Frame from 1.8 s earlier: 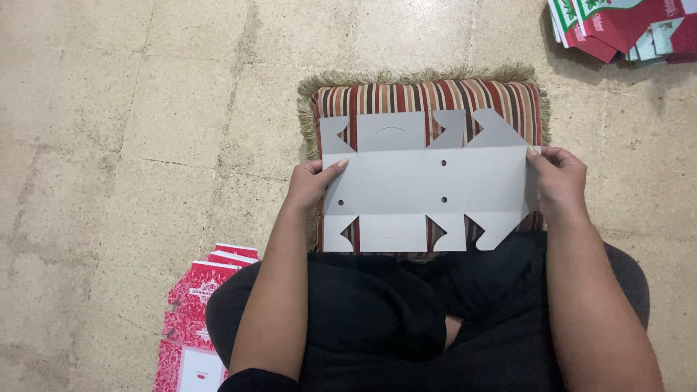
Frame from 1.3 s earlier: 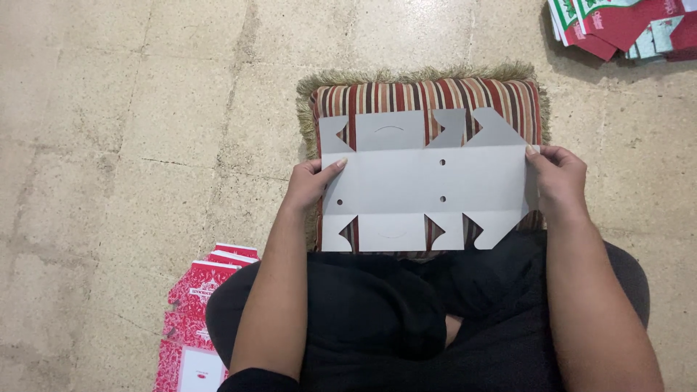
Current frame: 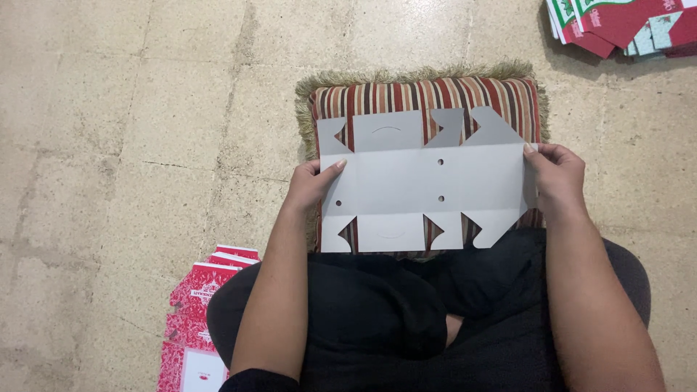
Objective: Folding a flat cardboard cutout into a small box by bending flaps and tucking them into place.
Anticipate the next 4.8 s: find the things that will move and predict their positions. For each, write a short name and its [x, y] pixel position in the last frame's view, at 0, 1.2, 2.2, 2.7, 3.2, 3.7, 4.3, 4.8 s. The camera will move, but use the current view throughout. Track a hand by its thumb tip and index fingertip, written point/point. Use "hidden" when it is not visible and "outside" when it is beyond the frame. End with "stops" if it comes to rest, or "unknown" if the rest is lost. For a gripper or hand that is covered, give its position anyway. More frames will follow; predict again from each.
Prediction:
left hand: [343, 164]/[344, 166] [342, 164]/[344, 165] [342, 162]/[332, 164] [340, 165]/[333, 162] [340, 165]/[332, 161] [341, 165]/[329, 159] [339, 159]/[319, 150] [358, 158]/[348, 137]
right hand: [526, 147]/[532, 149] [526, 146]/[532, 149] [522, 146]/[534, 141] [513, 148]/[530, 140] [510, 151]/[528, 141] [447, 190]/[492, 132] [419, 266]/[408, 178] [422, 255]/[402, 187]

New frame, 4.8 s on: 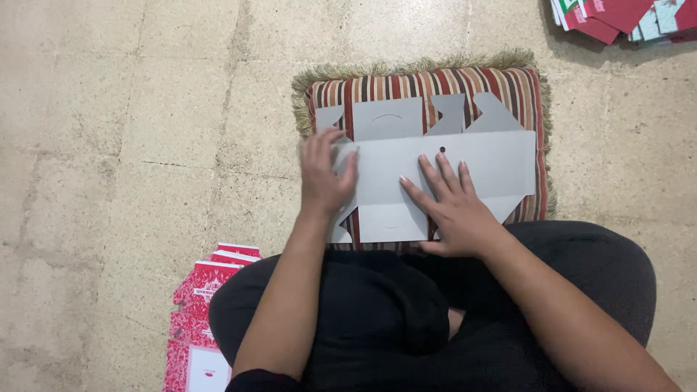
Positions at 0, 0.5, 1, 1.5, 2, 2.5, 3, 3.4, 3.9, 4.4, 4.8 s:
grey and pink cardboard box cutout: [426, 169] [430, 167] [431, 166] [435, 158] [438, 157] [436, 157] stops
left hand: [356, 153]/[345, 132] [365, 167]/[352, 127] [334, 148]/[312, 130] [346, 202]/[312, 142] [340, 221]/[328, 162] [346, 186]/[335, 195] [354, 196]/[345, 200] [355, 198]/[346, 202] [358, 198]/[351, 200] [346, 199]/[345, 199] [346, 210]/[346, 189]
right hand: [423, 250]/[402, 181] [428, 240]/[405, 184] [424, 220]/[414, 189] [418, 227]/[411, 171] [421, 248]/[410, 168] [422, 248]/[410, 171] [428, 240]/[407, 169] [427, 242]/[407, 169] [426, 241]/[406, 170] [423, 239]/[405, 171] [415, 203]/[417, 177]

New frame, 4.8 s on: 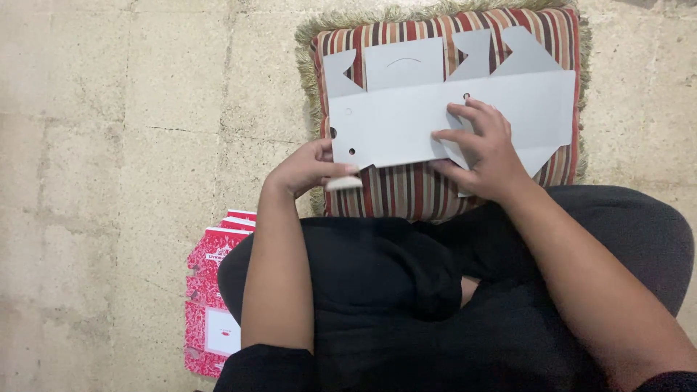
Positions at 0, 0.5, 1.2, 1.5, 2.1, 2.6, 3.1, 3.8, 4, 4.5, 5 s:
left hand: [356, 174]/[355, 151] [397, 159]/[341, 128] [397, 154]/[333, 129] [397, 156]/[333, 125] [397, 157]/[336, 128] [385, 120]/[341, 126] [393, 163]/[338, 127] [397, 169]/[340, 122] stops
right hand: [431, 166]/[434, 137] [427, 136]/[458, 99] [413, 156]/[446, 95] [416, 155]/[450, 92] [425, 155]/[454, 91] [488, 206]/[469, 143] [487, 196]/[470, 140] [474, 132]/[500, 122] [463, 146]/[483, 130] [474, 140]/[509, 89] [463, 211]/[470, 175]

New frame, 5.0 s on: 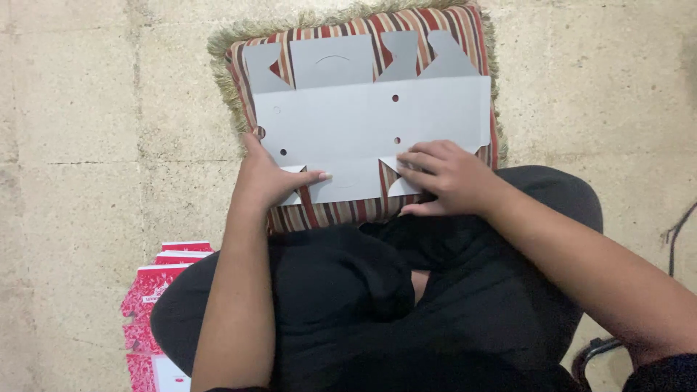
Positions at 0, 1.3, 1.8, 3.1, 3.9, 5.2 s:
grey and pink cardboard box cutout: [377, 120] [374, 121] [377, 124] [392, 120] [383, 124] [380, 117]
left hand: [327, 175]/[261, 135] [322, 174]/[258, 136] [285, 133]/[259, 145] [314, 160]/[296, 111] [265, 113]/[263, 116] [309, 254]/[284, 175]
right hand: [401, 209]/[402, 173] [389, 150]/[391, 99] [398, 126]/[399, 83] [410, 83]/[412, 62] [381, 127]/[383, 88] [372, 156]/[369, 153]

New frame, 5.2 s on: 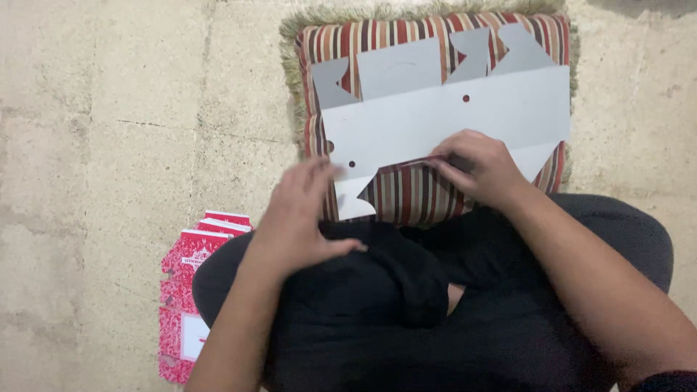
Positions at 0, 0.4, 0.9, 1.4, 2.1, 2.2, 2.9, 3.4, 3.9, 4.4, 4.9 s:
grey and pink cardboard box cutout: [448, 121] [453, 125] [456, 120] [451, 117] [453, 118] [452, 119] [456, 117] [458, 117] [459, 118] [457, 121] [466, 119]
left hand: [353, 248]/[341, 166] [365, 194]/[366, 187] [388, 159]/[390, 151] [391, 153]/[387, 150] [395, 158]/[389, 160] [398, 159]/[392, 160] [411, 160]/[414, 143] [406, 162]/[414, 144] [412, 153]/[415, 151] [405, 153]/[403, 152] [414, 160]/[414, 162]
right hand: [431, 160]/[429, 157] [427, 160]/[425, 156] [427, 161]/[424, 158] [428, 155]/[425, 152] [424, 169]/[422, 163] [423, 171]/[420, 165] [423, 163]/[420, 159] [421, 160]/[420, 158] [421, 165]/[419, 149] [488, 197]/[478, 175] [465, 157]/[471, 152]

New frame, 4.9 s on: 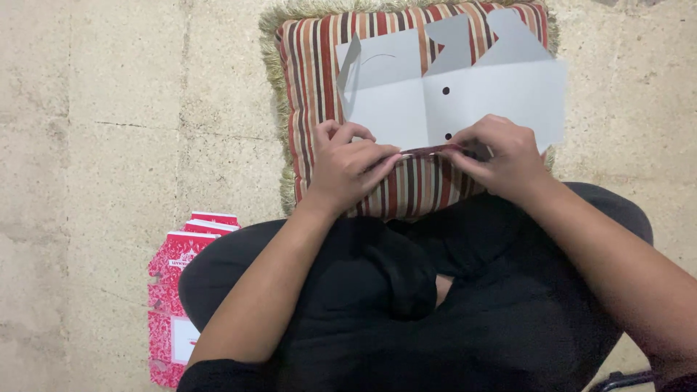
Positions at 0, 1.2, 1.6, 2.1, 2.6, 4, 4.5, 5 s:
grey and pink cardboard box cutout: [445, 110] [448, 102] [454, 99] [455, 100] [456, 99] [433, 103] [443, 98] [443, 106]
left hand: [395, 153]/[395, 154] [393, 150]/[393, 150] [399, 153]/[398, 153] [397, 151]/[397, 152] [401, 154]/[400, 156] [415, 166]/[408, 164] [419, 178]/[411, 156] [330, 111]/[296, 69]
right hand: [446, 148]/[452, 143] [447, 141]/[446, 139] [424, 149]/[426, 143] [427, 145]/[423, 142] [423, 150]/[428, 149] [470, 152]/[474, 140] [514, 133]/[500, 120] [515, 142]/[495, 125]

